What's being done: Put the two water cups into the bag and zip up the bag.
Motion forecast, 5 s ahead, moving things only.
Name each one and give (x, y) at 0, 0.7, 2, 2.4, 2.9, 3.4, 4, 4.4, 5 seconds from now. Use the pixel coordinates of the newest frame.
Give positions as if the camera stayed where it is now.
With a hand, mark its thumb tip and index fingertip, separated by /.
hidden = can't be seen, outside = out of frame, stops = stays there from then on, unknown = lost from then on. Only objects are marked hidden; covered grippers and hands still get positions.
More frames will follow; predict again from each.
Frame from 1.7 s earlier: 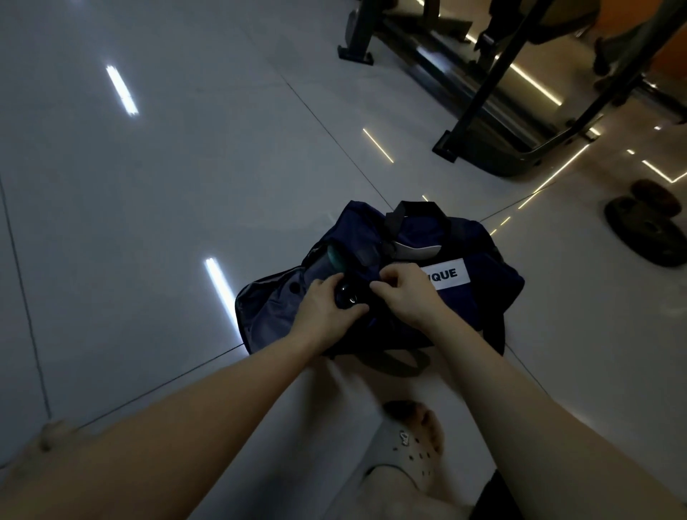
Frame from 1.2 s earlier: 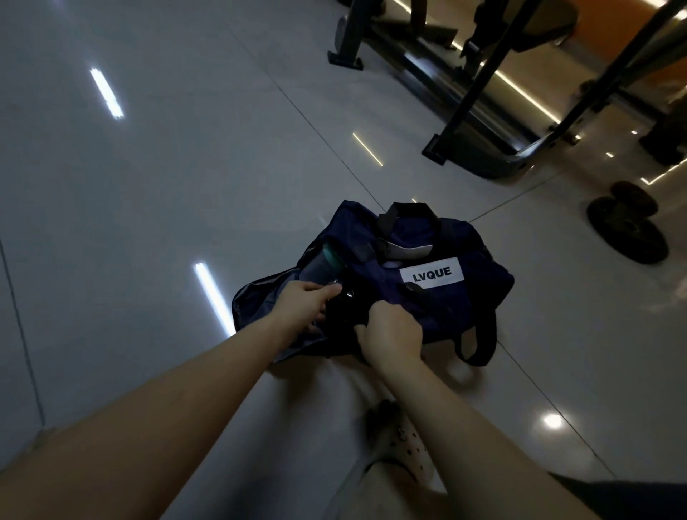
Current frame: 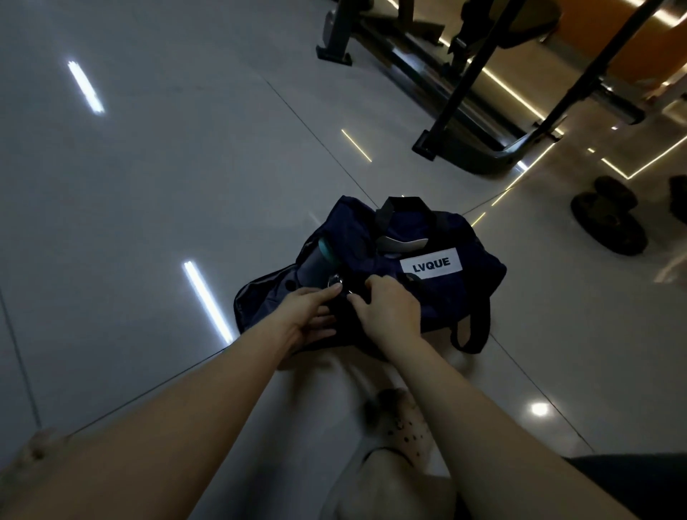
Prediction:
navy duffel bag with LVQUE label: (386, 273) (384, 267) (390, 273) (402, 276) (404, 270) (392, 265) (352, 278) (344, 282) (304, 279)
black water bottle: (338, 292) (351, 289) (338, 305) hidden hidden hidden hidden hidden hidden
left hand: (345, 285)/(334, 293) (348, 290)/(340, 284) (257, 319)/(251, 320) (319, 279)/(315, 281) (339, 264)/(334, 267) (320, 225)/(312, 253) (250, 258)/(257, 255) (241, 263)/(250, 266) (180, 235)/(191, 241)
right hand: (351, 290)/(366, 285) (369, 280)/(378, 291) (363, 290)/(375, 270) (364, 295)/(372, 268) (356, 278)/(363, 264) (315, 265)/(318, 251) (287, 275)/(286, 272) (292, 272)/(286, 249) (371, 249)/(378, 238)

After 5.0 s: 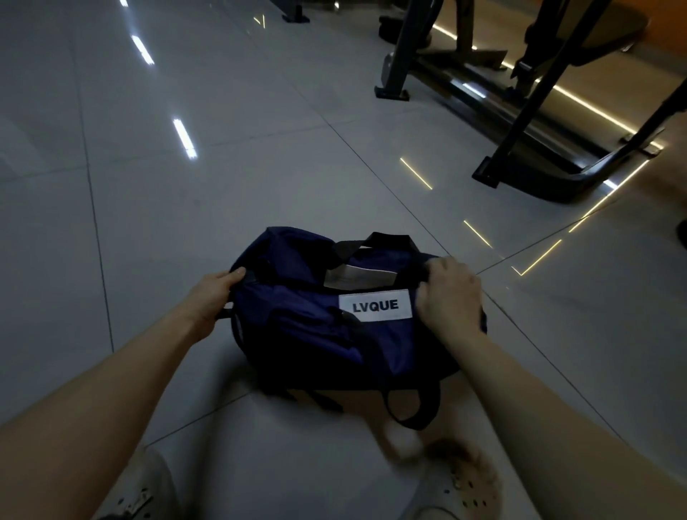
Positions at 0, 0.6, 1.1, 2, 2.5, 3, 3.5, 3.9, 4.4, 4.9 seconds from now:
navy duffel bag with LVQUE label: (354, 313) (321, 314) (328, 315) (326, 299) (328, 313) (323, 310) (326, 309) (328, 311) (338, 318) (341, 319)
left hand: (245, 268)/(253, 273) (198, 261)/(208, 280) (204, 266)/(194, 278) (470, 262)/(459, 260) (418, 271)/(411, 271) (422, 308)/(424, 309) (445, 290)/(445, 297) (447, 291)/(450, 299) (387, 263)/(376, 273) (347, 255)/(336, 263)
right hand: (424, 285)/(431, 274) (416, 320)/(438, 324) (452, 303)/(440, 306) (459, 293)/(465, 289) (470, 272)/(469, 284) (447, 295)/(454, 309) (461, 292)/(456, 293) (464, 292)/(456, 292) (474, 292)/(465, 293) (355, 263)/(355, 254)

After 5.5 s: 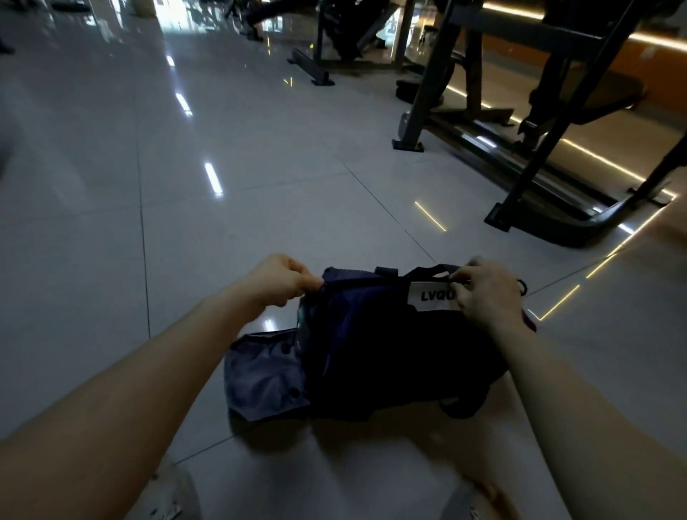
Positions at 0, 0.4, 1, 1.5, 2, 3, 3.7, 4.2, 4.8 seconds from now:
navy duffel bag with LVQUE label: (392, 343) (411, 349) (429, 346) (458, 321) (472, 318) (449, 294) (451, 295) (454, 298) (456, 301)
left hand: (324, 282)/(313, 293) (346, 301)/(338, 311) (322, 351)/(321, 350) (414, 303)/(413, 304) (457, 300)/(454, 302) (413, 354)/(409, 363) (406, 311)/(411, 326) (418, 300)/(420, 307) (431, 294)/(420, 296)
right hand: (452, 281)/(450, 279) (425, 316)/(436, 324) (355, 443)/(345, 453) (422, 355)/(452, 376) (440, 339)/(454, 360) (431, 295)/(437, 313) (402, 338)/(419, 342) (417, 330)/(430, 342) (433, 331)/(445, 348)

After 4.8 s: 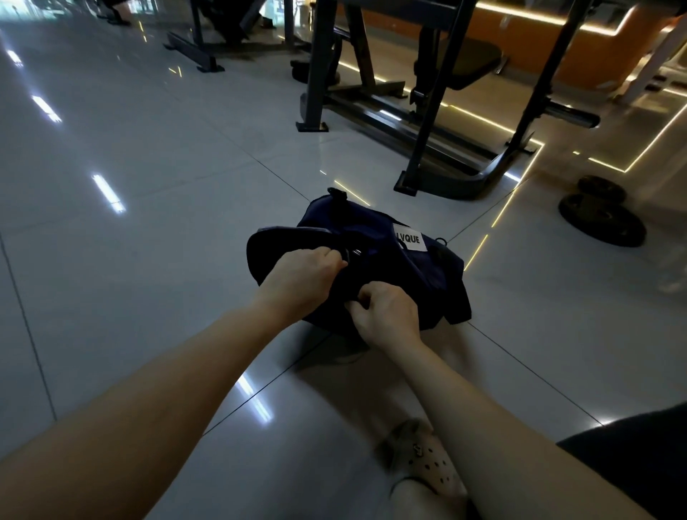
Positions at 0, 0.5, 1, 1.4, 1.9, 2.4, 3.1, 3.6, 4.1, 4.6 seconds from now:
navy duffel bag with LVQUE label: (363, 266) (363, 273) (367, 282) (361, 300) (355, 302) (348, 300) (315, 302) (328, 308) (293, 277) (281, 282)
left hand: (339, 264)/(330, 268) (340, 228)/(338, 255) (298, 228)/(296, 254) (304, 235)/(305, 262) (269, 266)/(267, 284) (243, 305)/(249, 323) (210, 286)/(223, 285) (258, 291)/(249, 277) (182, 236)/(188, 233) (194, 262)/(185, 264)
right hand: (348, 299)/(361, 312) (337, 275)/(366, 267) (367, 270)/(372, 271) (315, 263)/(329, 250) (321, 259)/(334, 260) (311, 254)/(319, 261) (207, 260)/(218, 263) (402, 291)/(392, 278) (377, 227)/(376, 223) (329, 235)/(339, 235)

